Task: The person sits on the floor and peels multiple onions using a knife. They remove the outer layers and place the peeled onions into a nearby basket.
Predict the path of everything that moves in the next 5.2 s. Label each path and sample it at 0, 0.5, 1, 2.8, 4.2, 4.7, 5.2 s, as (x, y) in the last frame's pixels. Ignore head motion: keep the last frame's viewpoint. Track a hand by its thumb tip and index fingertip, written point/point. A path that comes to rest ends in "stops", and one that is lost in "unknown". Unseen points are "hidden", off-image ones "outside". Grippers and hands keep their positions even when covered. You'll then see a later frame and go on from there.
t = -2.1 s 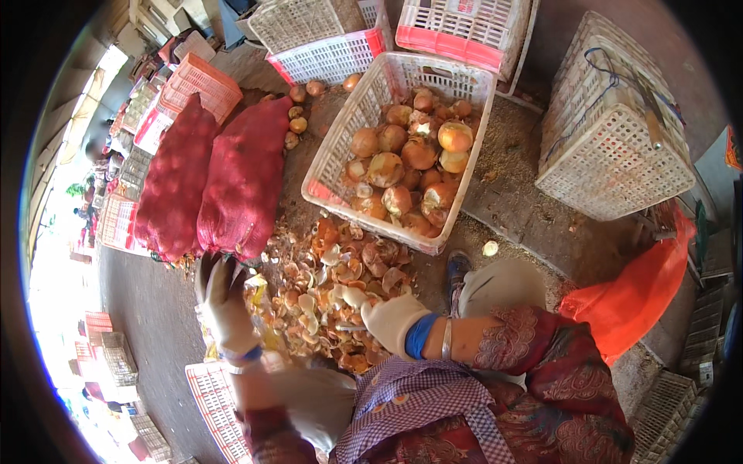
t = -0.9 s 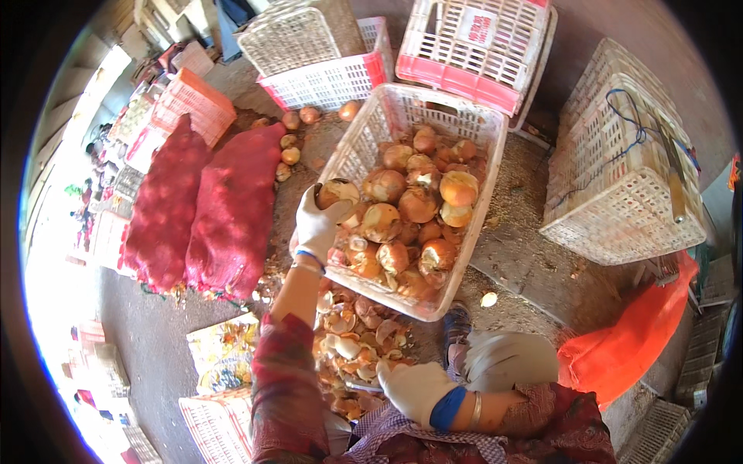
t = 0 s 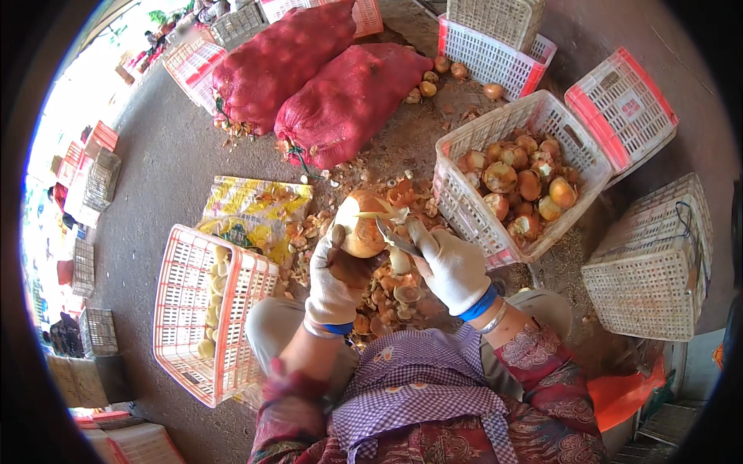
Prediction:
yellow onion: (363, 224) (355, 228) (354, 234) (389, 264) (336, 251) (342, 255) (351, 249)
curved knife with wooden handle: (406, 246) (402, 241) (416, 246) (436, 230) (403, 245) (397, 255) (429, 237)
left hand: (331, 226)/(356, 208) (330, 233)/(343, 211) (333, 238)/(346, 213) (374, 260)/(378, 231) (326, 280)/(330, 216) (352, 286)/(331, 219) (341, 266)/(358, 223)
right hand: (420, 259)/(414, 222) (407, 249)/(405, 217) (397, 264)/(393, 257) (424, 244)/(413, 229) (402, 256)/(398, 231) (400, 263)/(396, 245) (408, 250)/(401, 233)

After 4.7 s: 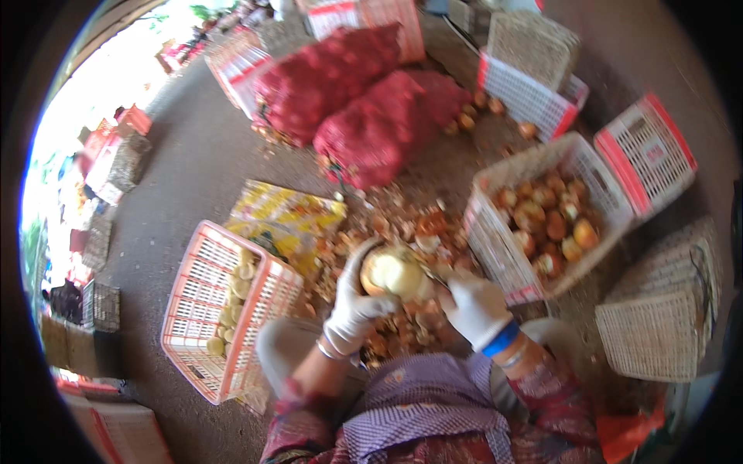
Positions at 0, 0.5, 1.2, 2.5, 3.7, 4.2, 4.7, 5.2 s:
yellow onion: (390, 274) (400, 269) (423, 276) (383, 257) (386, 256) (392, 258) (386, 257) (391, 263)
curved knife with wooden handle: (439, 280) (472, 267) (478, 248) (419, 285) (418, 280) (432, 275) stops
left hand: (398, 303)/(380, 238) (392, 284)/(406, 246) (412, 278)/(430, 254) (386, 259)/(385, 237) (393, 267)/(372, 233) (410, 277)/(375, 234) (413, 274)/(364, 236) (415, 279)/(371, 239)
right hand: (440, 288)/(439, 270) (452, 276)/(445, 261) (453, 258)/(445, 256) (427, 293)/(427, 265) (427, 292)/(431, 260) (437, 288)/(438, 261) (431, 290)/(438, 265) (429, 290)/(426, 276)

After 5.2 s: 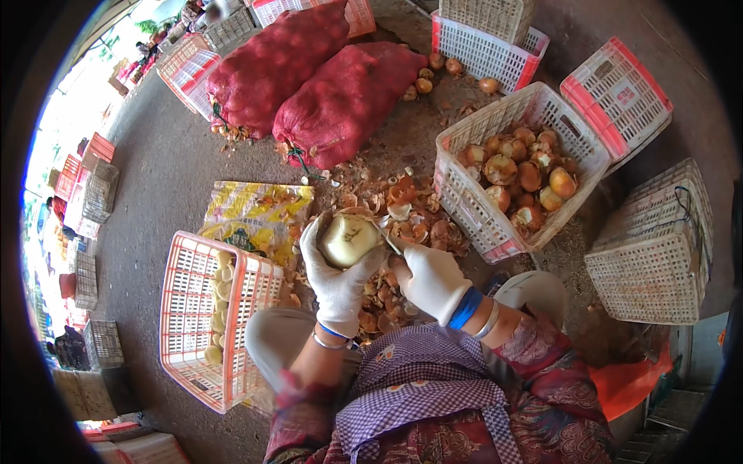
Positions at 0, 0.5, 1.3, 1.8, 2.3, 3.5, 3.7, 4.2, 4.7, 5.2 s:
yellow onion: (352, 239) (356, 243) (345, 238) (365, 239) (346, 236) (368, 246) (375, 252) (383, 253) (381, 265) (363, 274)
curved knife with wooden handle: (396, 249) (411, 248) (394, 254) (412, 224) (377, 256) (408, 236) (416, 226) (444, 223) (475, 215) (494, 217)
left hand: (380, 252)/(327, 218) (375, 261)/(336, 218) (366, 245)/(326, 219) (371, 252)/(343, 218) (340, 241)/(327, 217) (376, 259)/(345, 222) (390, 273)/(352, 223) (387, 275)/(373, 216) (357, 290)/(377, 229) (312, 282)/(359, 230)
right hand: (398, 261)/(392, 247) (394, 263)/(392, 267) (388, 263)/(392, 237) (401, 238)/(397, 210) (386, 270)/(386, 235) (397, 245)/(395, 216) (406, 236)/(400, 218) (419, 233)/(409, 231) (460, 216)/(441, 213) (481, 219)/(464, 217)

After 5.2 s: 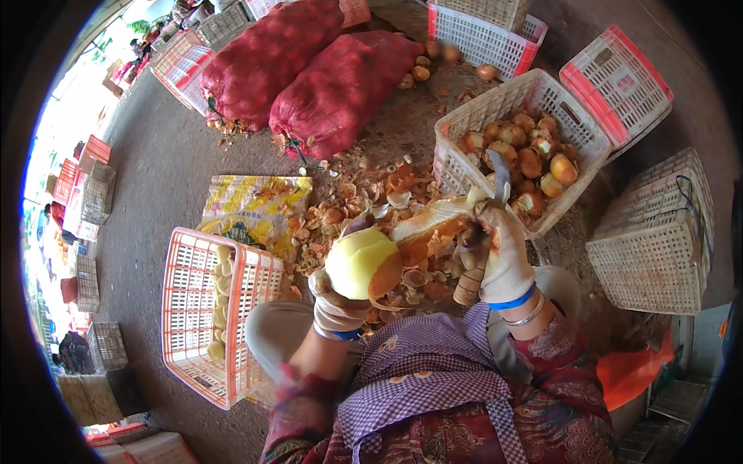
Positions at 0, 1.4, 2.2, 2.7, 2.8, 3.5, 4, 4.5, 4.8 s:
yellow onion: (363, 263) (372, 249) (382, 242) (357, 231) (356, 228) (337, 223) (344, 224) stops
curved knife with wooden handle: (496, 203) (512, 207) (428, 231) (436, 232) (427, 231) (394, 237) (380, 241) (388, 239) (397, 241)
left hand: (311, 274)/(357, 219) (345, 263)/(365, 213) (374, 247)/(376, 213) (344, 238)/(364, 208) (336, 233)/(359, 206) (328, 234)/(335, 202) (344, 236)/(344, 203) (366, 244)/(318, 211) (376, 247)/(313, 212)
right hand: (483, 205)/(465, 203) (491, 211)/(478, 214) (409, 249)/(398, 211) (415, 244)/(413, 222) (413, 242)/(411, 219) (400, 250)/(393, 222) (395, 248)/(389, 216) (393, 246)/(386, 222) (383, 252)/(378, 236)

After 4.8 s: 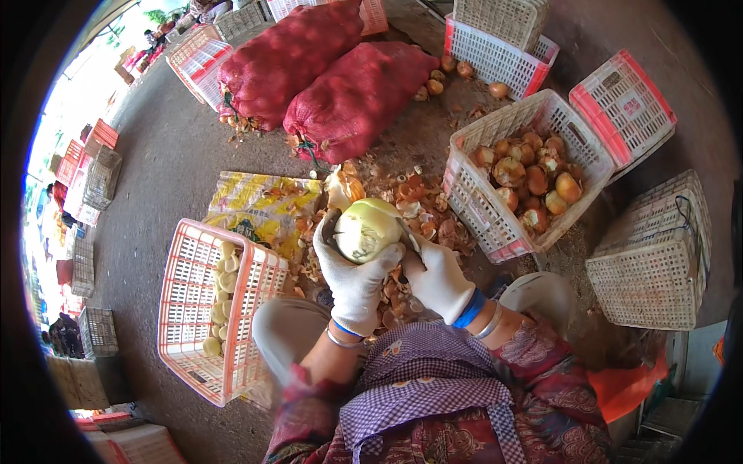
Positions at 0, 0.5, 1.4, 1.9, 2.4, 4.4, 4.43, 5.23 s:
yellow onion: (368, 230) (371, 242) (397, 252) (397, 259) (374, 241) (393, 255) (394, 256) (383, 257)
curved knife with wooden handle: (414, 245) (449, 233) (447, 238) (445, 245) (466, 242) (421, 270) (420, 269) (397, 262)
left hand: (397, 248)/(335, 211) (370, 267)/(361, 215) (410, 289)/(379, 213) (408, 298)/(384, 223) (335, 243)/(370, 215) (409, 288)/(379, 224) (411, 289)/(383, 224) (412, 287)/(374, 228)
right hand: (401, 254)/(397, 240) (433, 238)/(421, 245) (423, 247)/(420, 249) (428, 257)/(421, 260) (446, 257)/(435, 263) (435, 281)/(434, 253) (432, 279)/(430, 248) (416, 269)/(412, 240)

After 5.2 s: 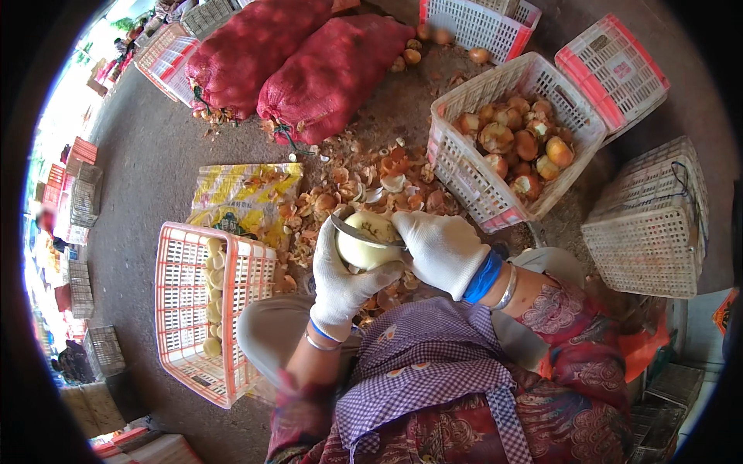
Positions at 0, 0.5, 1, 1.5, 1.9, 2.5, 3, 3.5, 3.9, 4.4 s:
yellow onion: (367, 240) (369, 241) (365, 242) (369, 248) (353, 246) (370, 245) (359, 245) (214, 279) (192, 362) hidden
curved knife with wooden handle: (383, 244) (377, 238) (412, 228) (420, 222) (426, 238) (384, 243) (419, 212) (447, 198) (445, 196) (584, 149)
left hand: (400, 271)/(355, 209) (397, 268)/(359, 213) (364, 271)/(362, 212) (368, 283)/(363, 209) (343, 278)/(351, 205) (374, 269)/(373, 209) (350, 263)/(360, 213) (219, 288)/(199, 253) (201, 350)/(188, 355) (219, 245)/(208, 234)
right hand: (404, 249)/(397, 218) (406, 240)/(400, 213) (401, 233)/(398, 212) (407, 240)/(394, 210) (412, 249)/(404, 218) (411, 228)/(403, 205) (398, 226)/(398, 209) (423, 214)/(419, 210) (427, 214)/(425, 207) (558, 131)/(547, 138)

